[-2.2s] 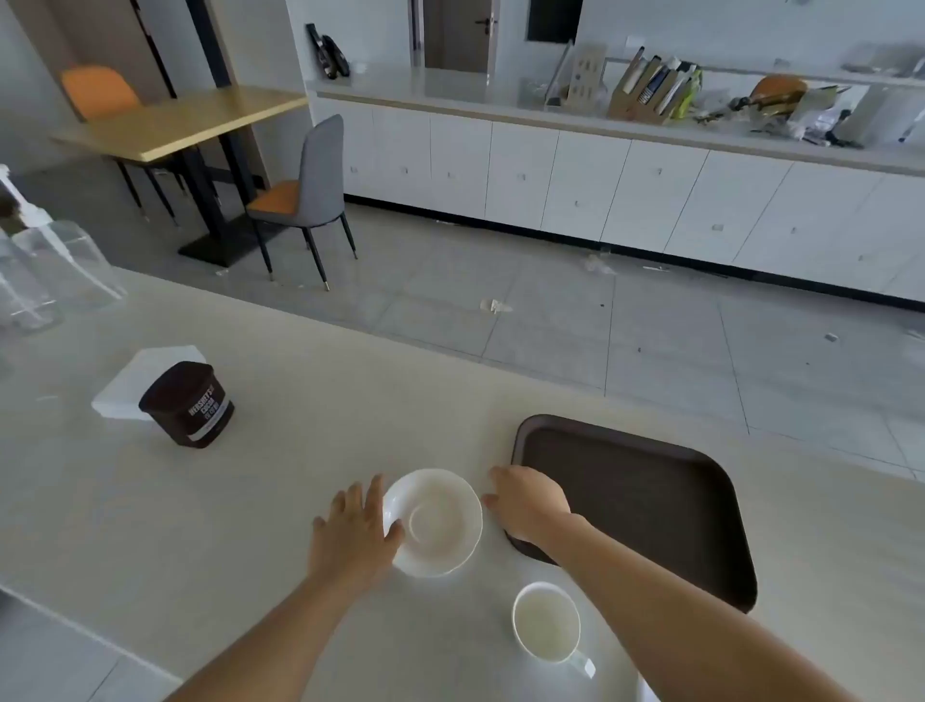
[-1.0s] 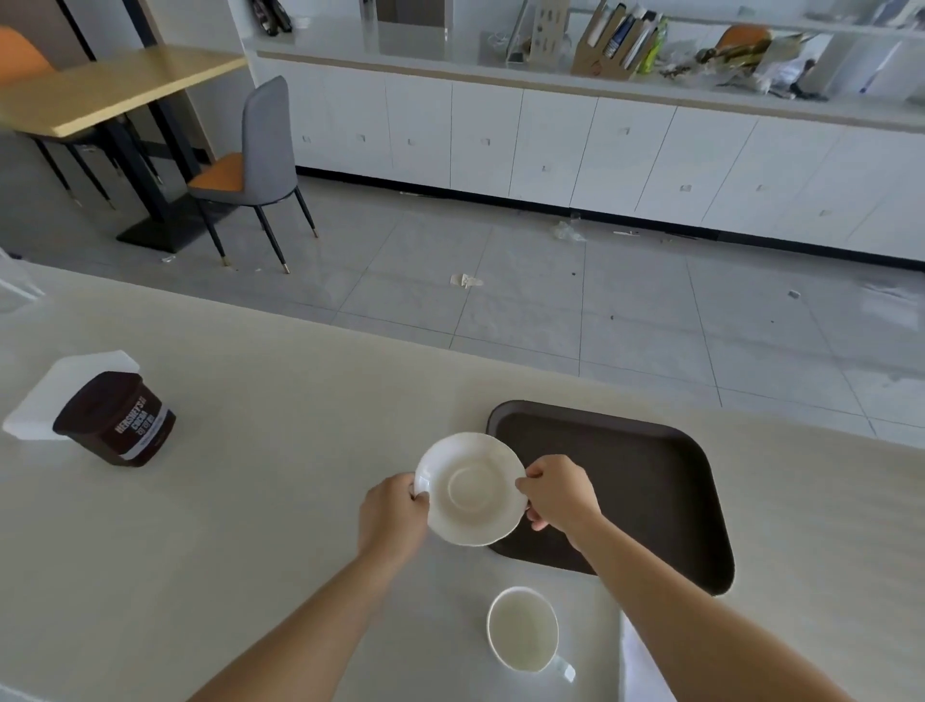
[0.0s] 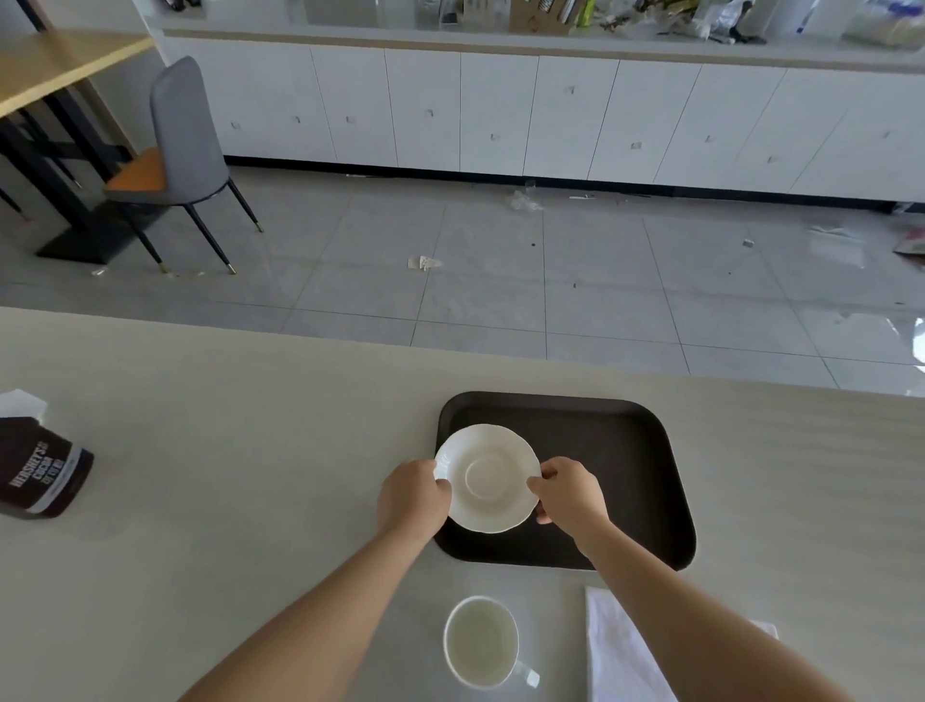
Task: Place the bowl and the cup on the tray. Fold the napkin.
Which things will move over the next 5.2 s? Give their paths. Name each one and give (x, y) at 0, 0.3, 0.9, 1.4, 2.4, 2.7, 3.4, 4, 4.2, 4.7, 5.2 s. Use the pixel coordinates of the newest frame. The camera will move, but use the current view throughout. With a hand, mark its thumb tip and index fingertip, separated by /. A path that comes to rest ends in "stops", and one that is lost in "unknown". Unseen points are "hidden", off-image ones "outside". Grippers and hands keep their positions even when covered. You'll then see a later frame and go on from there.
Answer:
white cup with handle: (481, 643) (481, 643) (481, 643) (514, 591) (578, 481) stops
white cloth napkin: (640, 672) (640, 672) (640, 672) (640, 672) (640, 672) (640, 672) (640, 672) (640, 672) (640, 672) outside outside
left hand: (431, 486)/(434, 494) (400, 519)/(396, 489) (405, 561)/(380, 517) (405, 561)/(379, 519) (402, 561)/(378, 518) (402, 562)/(380, 518) outside/(565, 662) outside outside outside outside
right hand: (535, 478)/(532, 480) (541, 500)/(537, 500) (510, 686)/(517, 650) (546, 625)/(556, 637) (587, 506)/(589, 536) (578, 516)/(600, 523) (728, 701)/(722, 671) outside outside outside outside

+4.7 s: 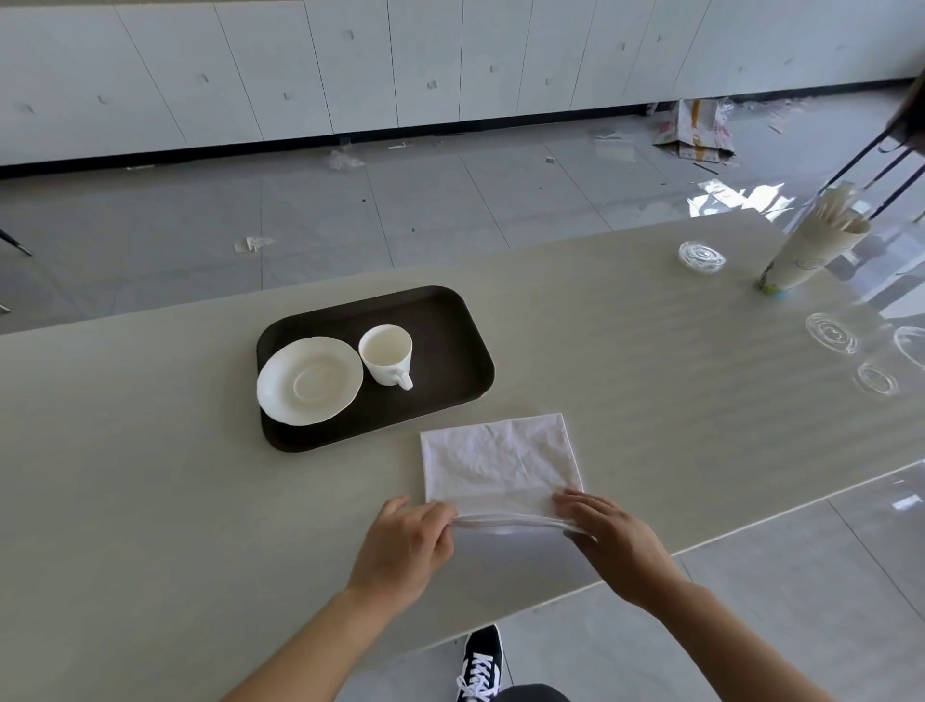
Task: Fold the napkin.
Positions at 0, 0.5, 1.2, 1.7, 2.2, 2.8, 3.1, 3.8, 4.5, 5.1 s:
white cloth napkin: (503, 481) (500, 480) (494, 464) (493, 467) (494, 467) (509, 463) (509, 464) (540, 455) (517, 452) (512, 454)
left hand: (435, 529)/(444, 523) (431, 500)/(429, 509) (423, 466)/(413, 455) (472, 497)/(455, 453) (452, 490)/(425, 442) (451, 480)/(449, 486) (444, 479)/(446, 484) (519, 449)/(526, 430) (556, 510)/(556, 474) (490, 502)/(508, 496)
right hand: (564, 531)/(555, 507) (564, 477)/(577, 487) (547, 431)/(568, 440) (499, 456)/(508, 415) (511, 454)/(518, 415) (490, 470)/(489, 436) (495, 499)/(491, 458) (568, 462)/(576, 486) (563, 436)/(562, 440) (547, 460)/(551, 458)

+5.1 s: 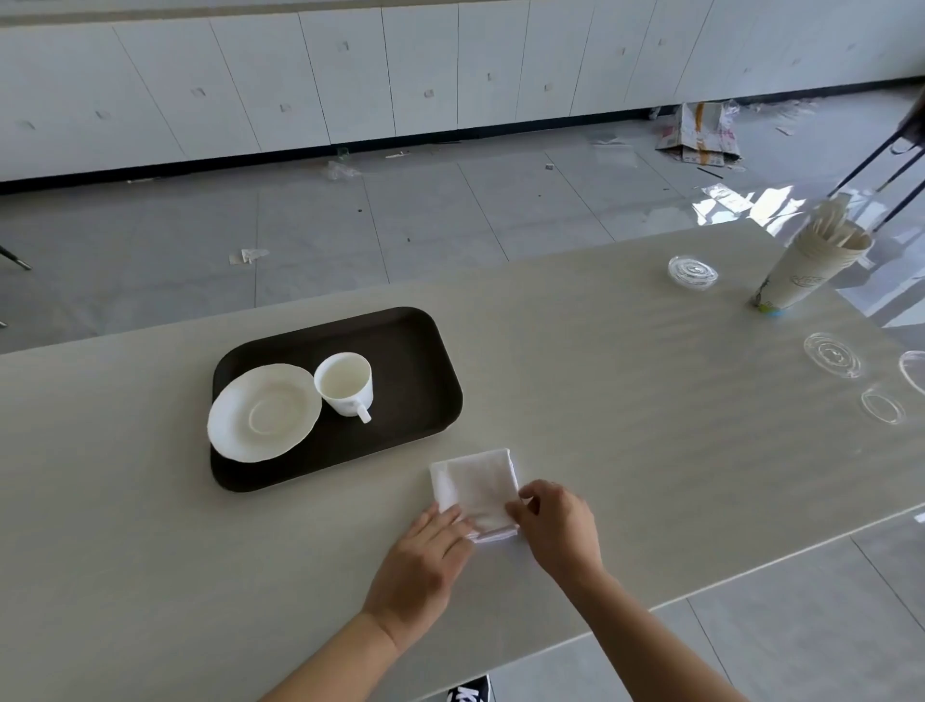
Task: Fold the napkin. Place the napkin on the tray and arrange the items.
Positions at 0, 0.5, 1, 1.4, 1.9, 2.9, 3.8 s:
white cloth napkin: (477, 494) (474, 495) (473, 486) (456, 444) (441, 400) (425, 381) (425, 381)
left hand: (448, 549)/(469, 542) (451, 555)/(456, 541) (443, 541)/(453, 524) (430, 489)/(439, 474) (421, 438)/(428, 422) (414, 496)/(411, 440) (178, 503)/(149, 488)
right hand: (514, 500)/(520, 496) (511, 527)/(518, 527) (507, 515)/(514, 518) (491, 469)/(494, 469) (477, 417)/(478, 416) (453, 376)/(464, 362) (295, 442)/(296, 454)

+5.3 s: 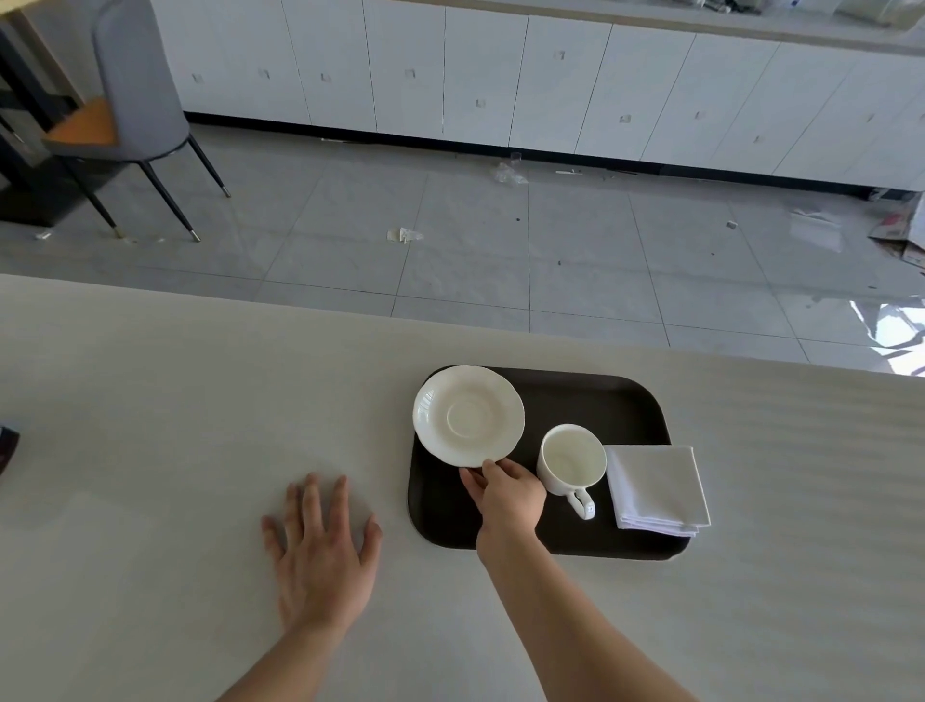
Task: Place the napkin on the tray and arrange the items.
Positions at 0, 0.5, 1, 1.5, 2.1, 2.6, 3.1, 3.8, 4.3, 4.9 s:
white cup with handle: (571, 460) (571, 460) (571, 460) (571, 460) (571, 460) (569, 458) (569, 428) (556, 406) stops
right hand: (485, 464)/(486, 457) (480, 461)/(484, 456) (478, 457)/(483, 454) (476, 459)/(482, 454) (474, 465)/(480, 460) (584, 505)/(596, 521) (573, 461)/(568, 484) (554, 436)/(557, 462) (555, 432)/(558, 462) (573, 452)/(575, 467)

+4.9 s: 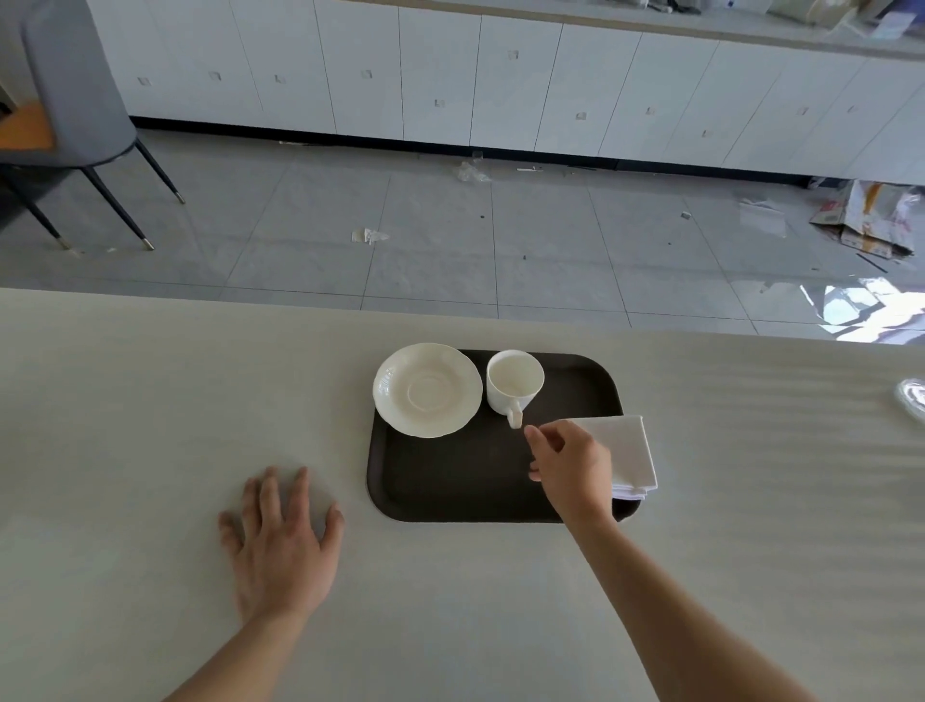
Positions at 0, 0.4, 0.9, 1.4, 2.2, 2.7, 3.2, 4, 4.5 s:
white cloth napkin: (613, 454) (613, 454) (613, 453) (607, 434) (579, 390) (578, 391) (568, 397) stops
left hand: (333, 512)/(299, 479) (405, 514)/(405, 495) (572, 460)/(564, 488) (582, 458)/(576, 443) (576, 455)/(560, 405) (590, 487)/(588, 422) (595, 490)/(567, 433) (594, 475)/(567, 424) (589, 473)/(570, 417)
right hand: (528, 426)/(532, 440) (648, 456)/(643, 465) (648, 464)/(653, 481) (644, 457)/(651, 475) (611, 409)/(614, 407) (611, 410)/(615, 403) (590, 403)/(589, 375) (598, 417)/(590, 387) (595, 421)/(596, 387)

